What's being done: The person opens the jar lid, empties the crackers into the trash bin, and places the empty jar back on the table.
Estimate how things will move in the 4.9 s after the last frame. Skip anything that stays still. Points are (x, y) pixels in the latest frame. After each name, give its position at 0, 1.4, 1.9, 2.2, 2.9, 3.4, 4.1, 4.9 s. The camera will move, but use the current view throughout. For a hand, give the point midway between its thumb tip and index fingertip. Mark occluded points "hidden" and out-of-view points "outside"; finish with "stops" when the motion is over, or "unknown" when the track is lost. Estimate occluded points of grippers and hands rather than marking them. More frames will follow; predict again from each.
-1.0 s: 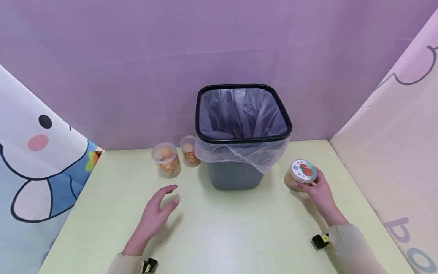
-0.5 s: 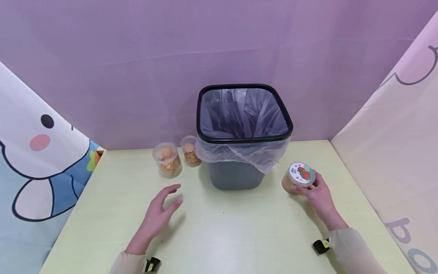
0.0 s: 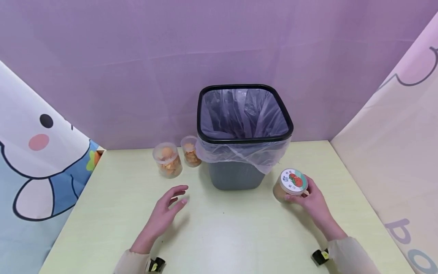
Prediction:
clear plastic cracker jar: (287, 188) (245, 218) (235, 223) stops
round jar lid with tomato label: (294, 181) (249, 209) (237, 215) (235, 217) stops
left hand: (185, 194) (217, 209) (228, 214) (230, 217) (231, 219) (232, 219) (231, 217) (231, 215)
right hand: (292, 185) (248, 213) (235, 219) stops

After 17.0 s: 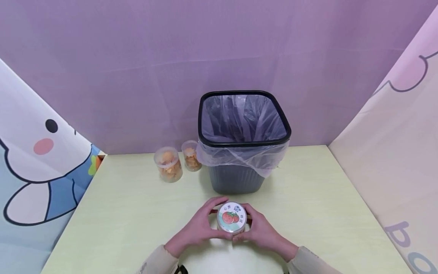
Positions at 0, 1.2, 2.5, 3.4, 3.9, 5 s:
round jar lid with tomato label: (232, 217) (232, 217) (232, 216) (211, 200) (198, 191) (192, 188)
left hand: (229, 217) (230, 219) (232, 218) (210, 202) (198, 193) (191, 189)

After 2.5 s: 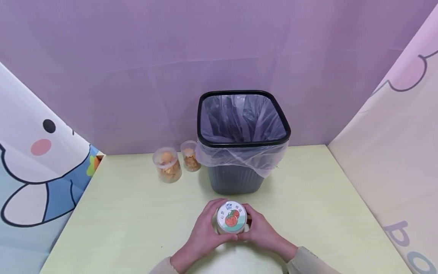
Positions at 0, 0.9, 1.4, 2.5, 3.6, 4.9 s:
round jar lid with tomato label: (231, 217) (210, 200) (198, 192) (192, 188) (196, 195) (196, 195)
left hand: (232, 219) (209, 202) (197, 193) (190, 189) (194, 195) (191, 170)

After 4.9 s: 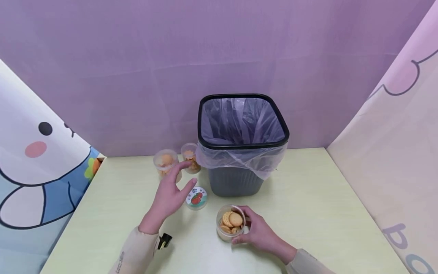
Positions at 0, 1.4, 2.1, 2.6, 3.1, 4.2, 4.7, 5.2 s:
clear plastic cracker jar: (231, 223) (231, 224) (234, 222) (249, 208) (271, 194) (306, 158) (312, 136) (308, 117)
left hand: (192, 172) (207, 128) stops
right hand: (231, 225) (231, 225) (234, 222) (249, 208) (272, 192) (306, 158) (311, 137) (307, 120)

